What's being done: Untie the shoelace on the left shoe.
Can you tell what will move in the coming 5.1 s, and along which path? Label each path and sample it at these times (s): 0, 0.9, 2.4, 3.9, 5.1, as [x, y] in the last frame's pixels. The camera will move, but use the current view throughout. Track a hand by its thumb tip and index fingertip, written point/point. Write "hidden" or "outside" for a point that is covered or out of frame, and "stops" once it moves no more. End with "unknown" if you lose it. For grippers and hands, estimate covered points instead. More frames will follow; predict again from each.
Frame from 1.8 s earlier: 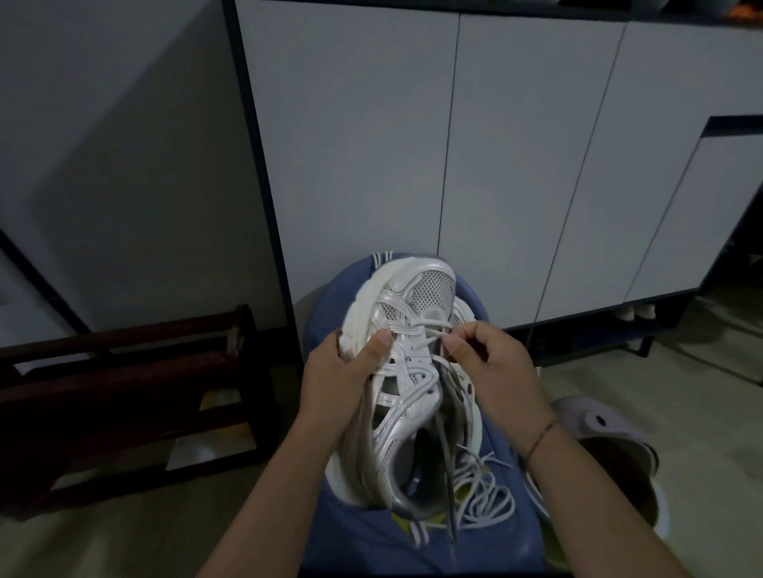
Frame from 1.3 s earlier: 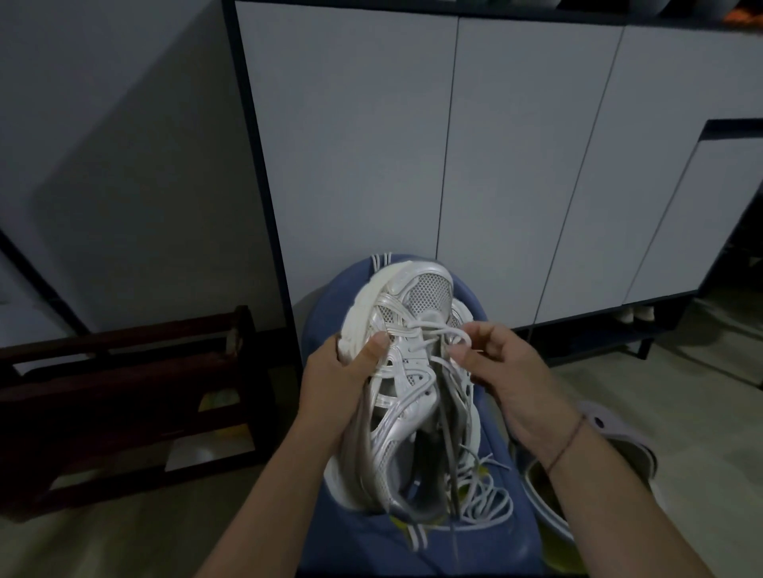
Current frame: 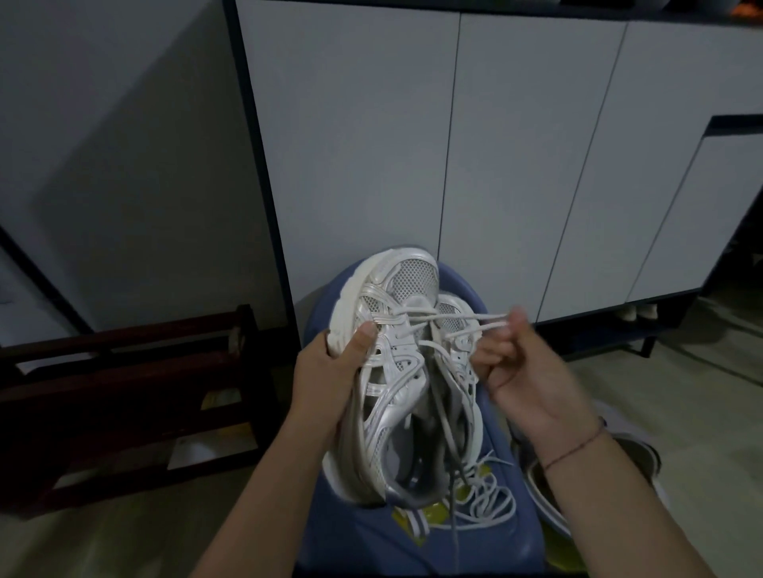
white and silver sneaker: [389, 377] [401, 382] [401, 382] [391, 388] [394, 393]
white shoelace: [459, 324] [462, 328] [452, 339] [436, 341] [437, 349]
left hand: [371, 325]/[367, 336] [385, 330]/[378, 338] [384, 329]/[377, 338] [383, 331]/[368, 342] [395, 338]/[376, 350]
right hand: [502, 303]/[508, 322] [451, 338]/[450, 343] [455, 335]/[451, 339] [452, 333]/[443, 335] [446, 331]/[455, 355]

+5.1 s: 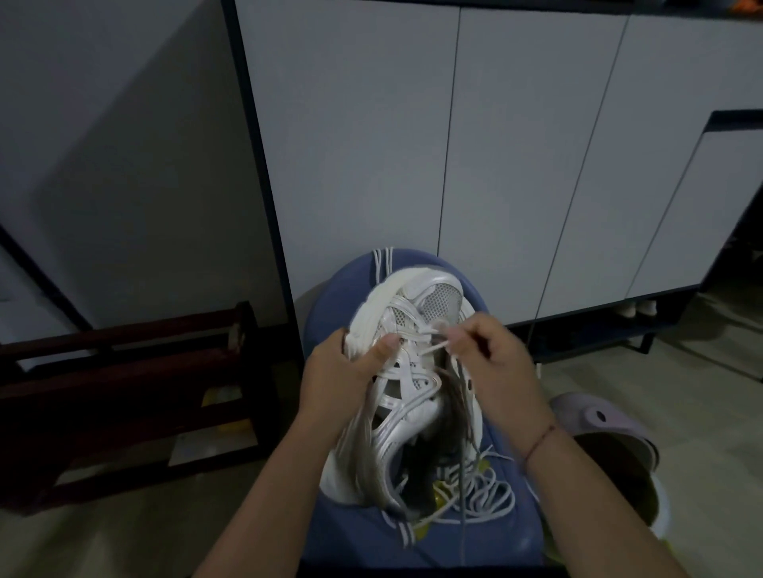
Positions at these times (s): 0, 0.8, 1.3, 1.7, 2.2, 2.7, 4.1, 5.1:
white shoelace: [436, 344] [458, 337] [429, 346] [451, 348] [459, 335] [425, 343] [431, 344] [450, 327]
left hand: [395, 334]/[376, 346] [379, 329]/[364, 340] [392, 335]/[374, 348] [388, 333]/[371, 344] [389, 332]/[373, 343] [393, 336]/[375, 347] [405, 337]/[381, 350] [393, 335]/[376, 345]
right hand: [446, 327]/[455, 351] [508, 302]/[514, 327] [422, 339]/[439, 358] [488, 322]/[494, 337] [492, 309]/[496, 331] [418, 352]/[436, 365] [429, 343]/[442, 343] [481, 310]/[476, 341]

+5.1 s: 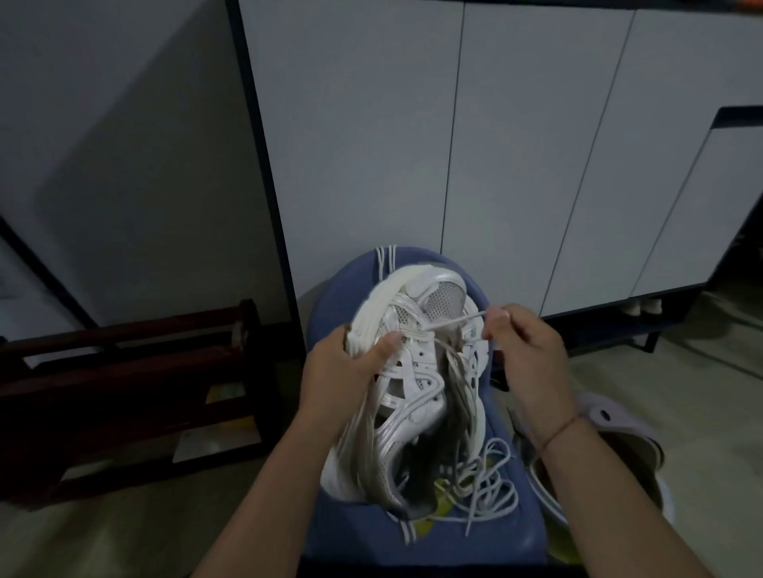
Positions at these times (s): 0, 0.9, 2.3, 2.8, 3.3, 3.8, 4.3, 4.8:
white shoelace: [453, 324] [462, 345] [466, 329] [456, 333] [449, 341] [486, 328] [442, 339] [477, 341]
left hand: [396, 333]/[379, 342] [405, 334]/[382, 346] [396, 334]/[377, 343] [403, 337]/[384, 346] [399, 333]/[378, 347] [405, 336]/[390, 341] [412, 339]/[385, 355] [374, 323]/[372, 339]
right hand: [485, 307]/[480, 339] [497, 315]/[497, 324] [511, 315]/[513, 333] [471, 315]/[475, 335] [450, 327]/[456, 336] [518, 297]/[516, 314] [437, 335]/[451, 351] [479, 325]/[478, 339]

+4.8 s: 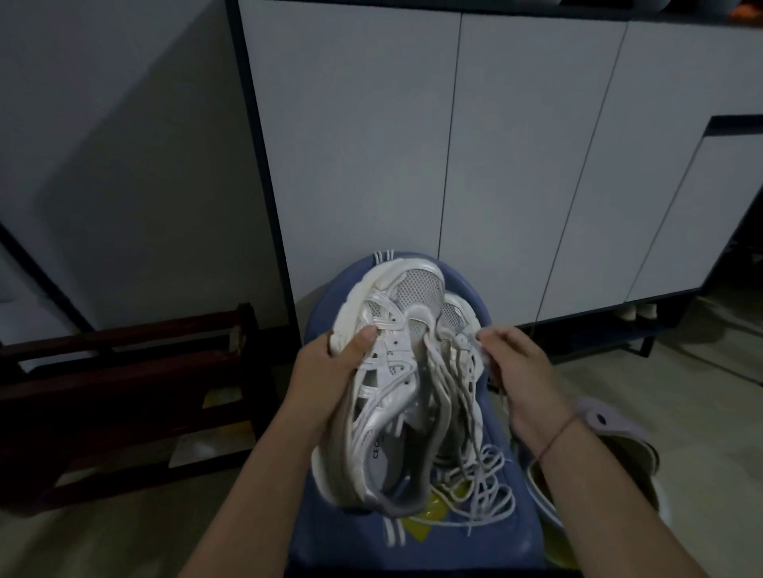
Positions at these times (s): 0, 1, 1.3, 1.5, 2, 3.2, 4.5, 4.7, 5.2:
white and silver sneaker: [384, 386] [386, 380] [379, 383] [376, 380] [391, 389] [384, 384] [368, 394] [368, 388] [369, 387]
white shoelace: [475, 346] [448, 335] [510, 331] [534, 331] [488, 353] [563, 338] [539, 343] [537, 343] [519, 343]
left hand: [373, 328]/[370, 343] [367, 321]/[374, 334] [363, 325]/[368, 336] [361, 323]/[365, 336] [378, 330]/[378, 340] [373, 327]/[376, 338] [356, 360]/[359, 365] [350, 359]/[357, 361] [354, 353]/[353, 365]
right hand: [476, 330]/[475, 344] [440, 333]/[448, 362] [532, 295]/[546, 314] [578, 299]/[579, 316] [452, 329]/[469, 369] [598, 290]/[588, 304] [539, 301]/[532, 325] [533, 300]/[527, 324] [520, 297]/[496, 310]

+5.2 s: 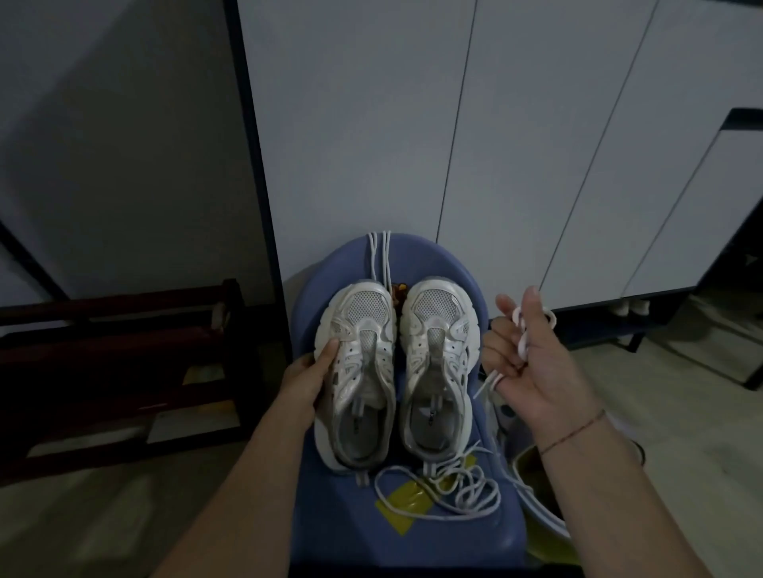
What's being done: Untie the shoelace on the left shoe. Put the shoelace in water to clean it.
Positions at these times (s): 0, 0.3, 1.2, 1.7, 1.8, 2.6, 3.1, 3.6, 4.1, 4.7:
white shoelace: [521, 340] [519, 342] [598, 427] [590, 423] [549, 428] [573, 452] [563, 493] [572, 507] [575, 511] [571, 449]
white shoelace: [458, 489] [458, 489] [458, 489] [458, 489] [458, 489] [458, 489] [458, 489] [480, 494] [478, 509] [531, 502]
left hand: [343, 338]/[341, 351] [410, 290]/[426, 306] [482, 339]/[478, 382] [480, 345]/[477, 385] [481, 344]/[478, 386] [489, 383]/[497, 418] [477, 452]/[484, 480] [518, 505]/[482, 449] [502, 449]/[484, 480] [520, 382]/[566, 453]
right hand: [526, 291]/[498, 303] [516, 291]/[507, 309] [621, 359]/[590, 381] [588, 352]/[594, 387] [522, 386]/[545, 418] [582, 402]/[563, 412] [550, 433]/[536, 450] [567, 452]/[557, 471] [561, 450]/[560, 479] [522, 428]/[522, 442]

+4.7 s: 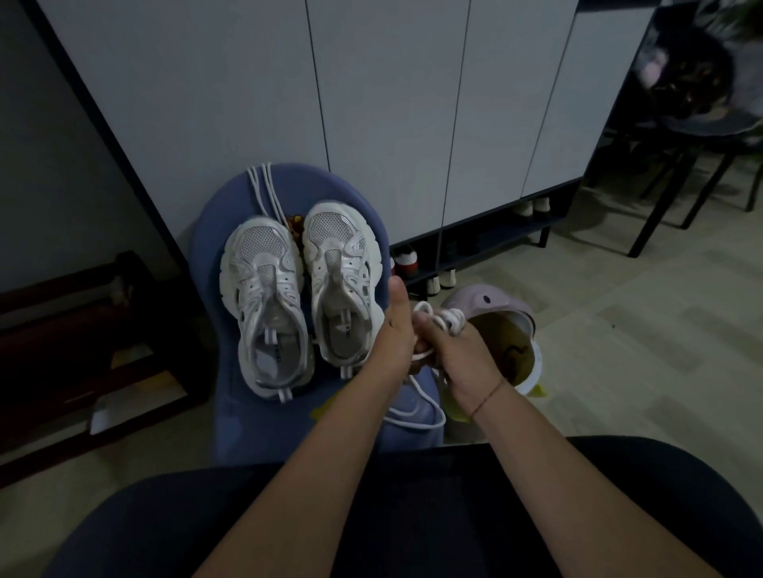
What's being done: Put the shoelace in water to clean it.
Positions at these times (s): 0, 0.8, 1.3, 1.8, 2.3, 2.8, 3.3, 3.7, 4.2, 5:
white shoelace: [449, 321] [479, 301] [510, 276] [476, 296] [475, 298] [503, 289] [498, 266] [500, 292] [501, 343] [458, 371]
white shoelace: [421, 369] [456, 333] [475, 324] [463, 341] [456, 347] [476, 336] [474, 297] [488, 310] [492, 352] [481, 339]
left hand: [395, 273]/[439, 322] [412, 298]/[455, 342] [419, 291]/[416, 341] [404, 285]/[406, 322] [383, 282]/[383, 320] [383, 281]/[385, 318] [423, 274]/[431, 304] [431, 279]/[445, 291] [465, 294]/[453, 284] [464, 292]/[453, 285]
right hand: [408, 313]/[412, 326] [447, 282]/[439, 300] [468, 270]/[466, 289] [438, 302]/[456, 322] [435, 317]/[446, 329] [465, 269]/[477, 293] [486, 222]/[482, 248] [490, 263]/[487, 275] [494, 323]/[483, 321] [501, 326]/[484, 329]

